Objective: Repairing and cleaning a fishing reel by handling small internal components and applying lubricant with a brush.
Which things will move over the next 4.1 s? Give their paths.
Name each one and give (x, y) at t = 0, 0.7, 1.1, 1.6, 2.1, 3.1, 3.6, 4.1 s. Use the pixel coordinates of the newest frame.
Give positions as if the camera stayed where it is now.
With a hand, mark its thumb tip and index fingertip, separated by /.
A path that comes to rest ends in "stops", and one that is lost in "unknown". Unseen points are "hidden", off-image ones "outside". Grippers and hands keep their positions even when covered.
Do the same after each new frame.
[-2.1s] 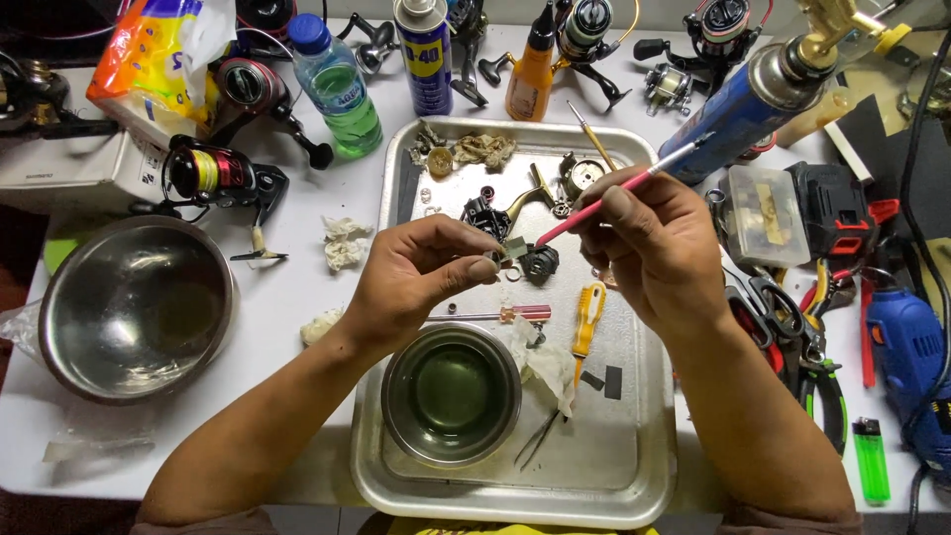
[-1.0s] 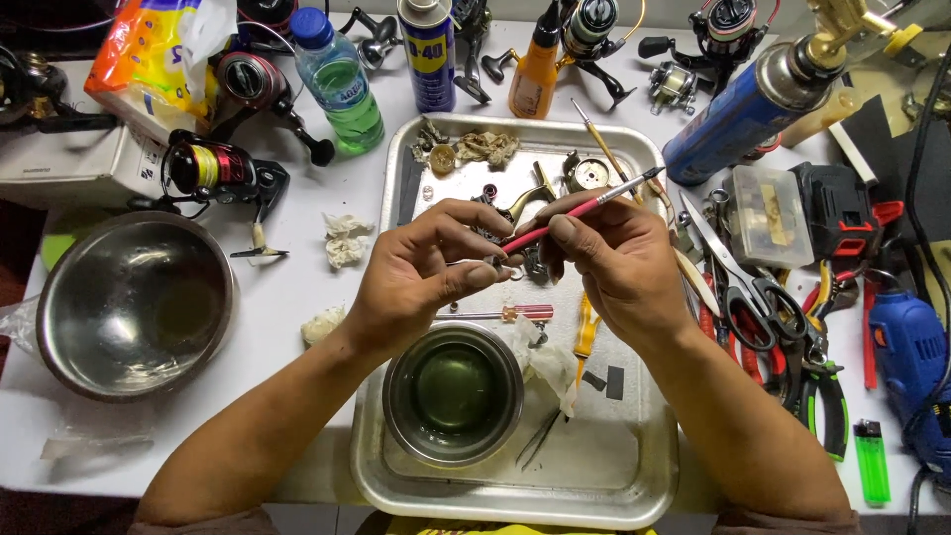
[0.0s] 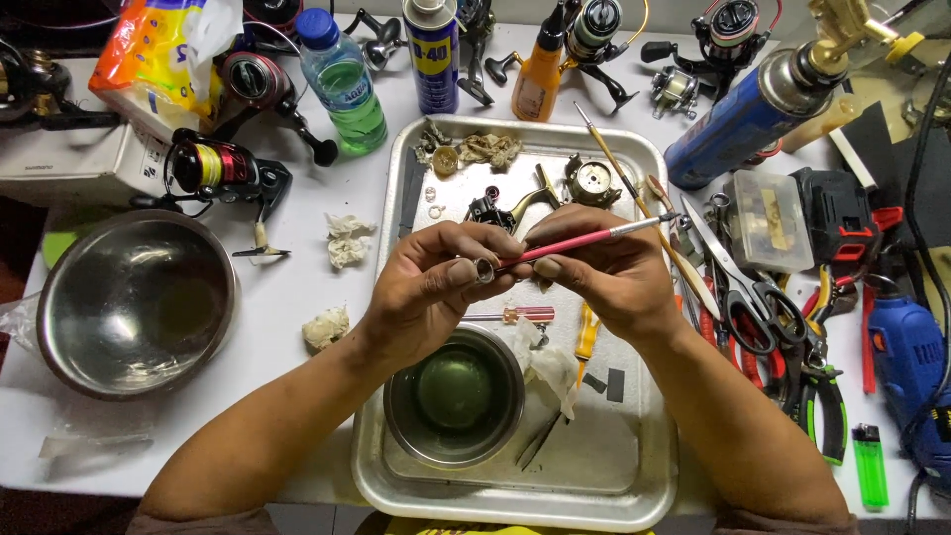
pink-handled paintbrush: (591, 239) (624, 272) (603, 278) (601, 282) (605, 273) (600, 269) (601, 273) (593, 280)
small cylindrical metal bearing: (484, 270) (504, 291) (505, 286) (507, 286) (505, 283) (512, 284) stops
left hand: (470, 263)/(485, 256) (495, 296)/(506, 275) (496, 287)/(505, 268) (500, 290)/(507, 268) (500, 290)/(503, 267) (503, 286)/(500, 271) (498, 283)/(501, 273) (497, 285)/(499, 279)
right hand: (539, 263)/(534, 240) (553, 292)/(552, 272) (527, 289)/(530, 274) (523, 288)/(526, 278) (539, 281)/(540, 273) (525, 284)/(524, 272) (531, 280)/(531, 272) (519, 289)/(519, 281)

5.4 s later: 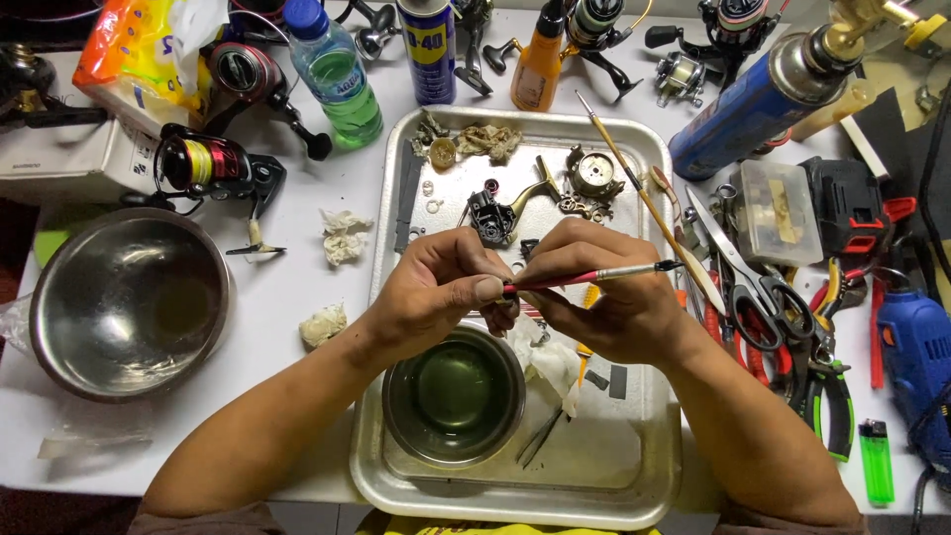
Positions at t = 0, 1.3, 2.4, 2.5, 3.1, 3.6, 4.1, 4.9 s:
pink-handled paintbrush: (593, 276) (606, 268) (652, 281) (644, 286) (605, 282) (599, 275) (619, 274) (603, 276)
left hand: (495, 283)/(495, 280) (499, 280)/(499, 278) (500, 304)/(503, 296) (502, 305)/(505, 297) (507, 295)/(505, 284) stops
right hand: (519, 289)/(520, 280) (537, 282)/(538, 274) (585, 301)/(584, 281) (573, 309)/(569, 291) (534, 300)/(534, 292) (528, 293)/(528, 286) (549, 290)/(549, 282) (533, 295)/(533, 287)

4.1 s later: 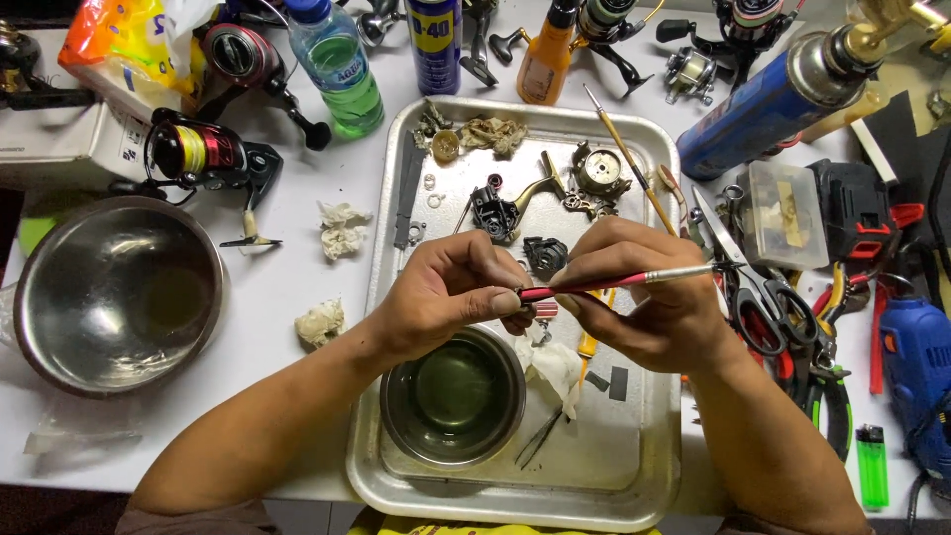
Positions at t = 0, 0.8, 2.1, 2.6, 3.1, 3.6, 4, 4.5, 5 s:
pink-handled paintbrush: (632, 279) (614, 281) (627, 280) (612, 281) (623, 293) (731, 215) (689, 221) (678, 251) (622, 293)
left hand: (514, 297)/(512, 284) (515, 298)/(512, 282) (517, 302)/(512, 284) (519, 301)/(511, 284) (520, 306)/(513, 288) (509, 299)/(501, 287) (514, 299)/(507, 288) (520, 326)/(512, 294) (523, 329)/(507, 298)
right hand: (558, 294)/(558, 285) (541, 298)/(541, 290) (552, 290)/(552, 282) (536, 292)/(538, 284) (550, 291)/(549, 288) (651, 245)/(659, 229) (618, 254)/(621, 241) (601, 281)/(602, 268) (550, 311)/(546, 289)

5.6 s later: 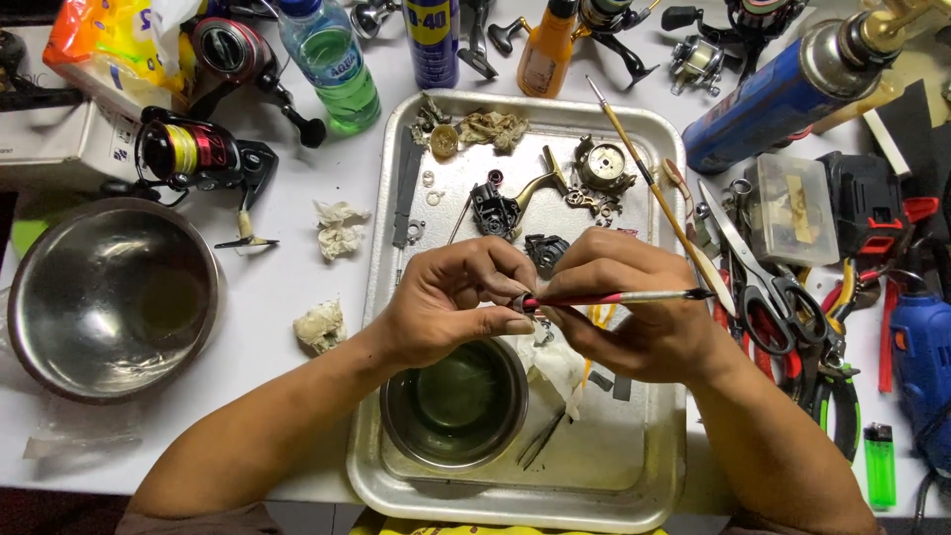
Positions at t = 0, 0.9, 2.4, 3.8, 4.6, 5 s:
pink-handled paintbrush: (617, 299) (623, 293) (614, 310) (631, 290) (624, 285) (641, 274)
right hand: (537, 312)/(545, 293) (550, 305)/(551, 288) (538, 319)/(536, 300) (554, 306)/(561, 289) (549, 306)/(550, 289) (572, 299)/(569, 283)

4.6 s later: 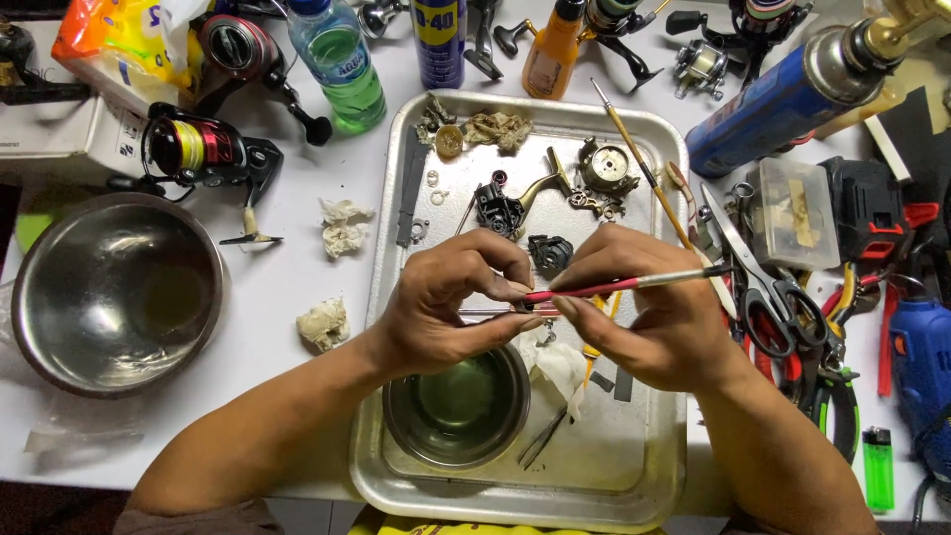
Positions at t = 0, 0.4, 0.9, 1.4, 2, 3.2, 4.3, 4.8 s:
pink-handled paintbrush: (629, 284) (646, 274) (630, 286) (616, 285) (612, 268) (611, 271) (605, 267) (606, 263)
left hand: (535, 325)/(512, 303) (531, 329)/(510, 302) (534, 326)/(514, 302) (533, 324)/(511, 305) (538, 323)/(517, 300) (534, 299)/(517, 293) stops
right hand: (553, 305)/(554, 287) (576, 298)/(573, 282) (559, 304)/(560, 286) (537, 305)/(540, 292) (554, 295)/(544, 288) (548, 292)/(541, 280) (543, 287)/(537, 275) (544, 279)/(543, 272)

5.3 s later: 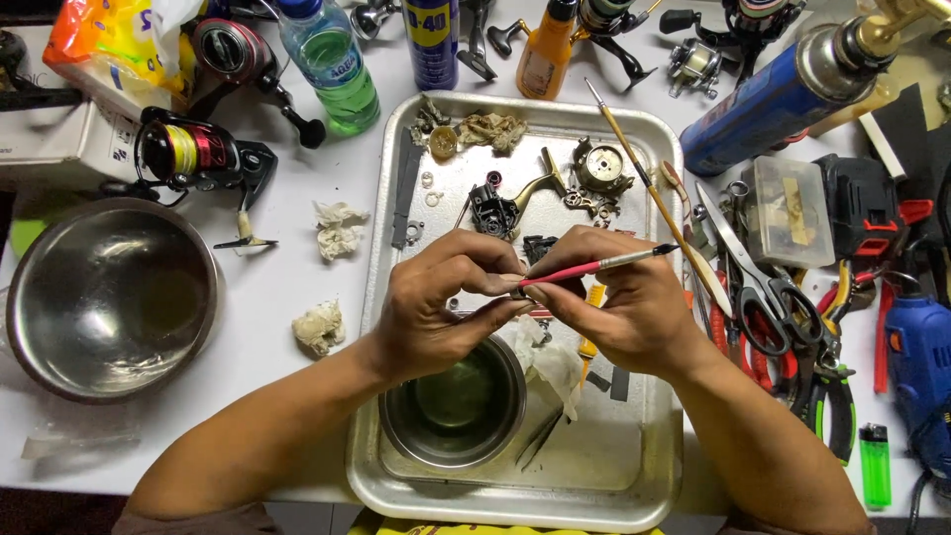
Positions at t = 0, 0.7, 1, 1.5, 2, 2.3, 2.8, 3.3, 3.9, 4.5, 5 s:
right hand: (531, 283)/(527, 274) (540, 280)/(540, 273) (542, 281)/(541, 271) (537, 284)/(536, 277) (546, 277)/(546, 270) (549, 280)/(547, 269) (544, 280)/(544, 273) (533, 284)/(528, 275) stops

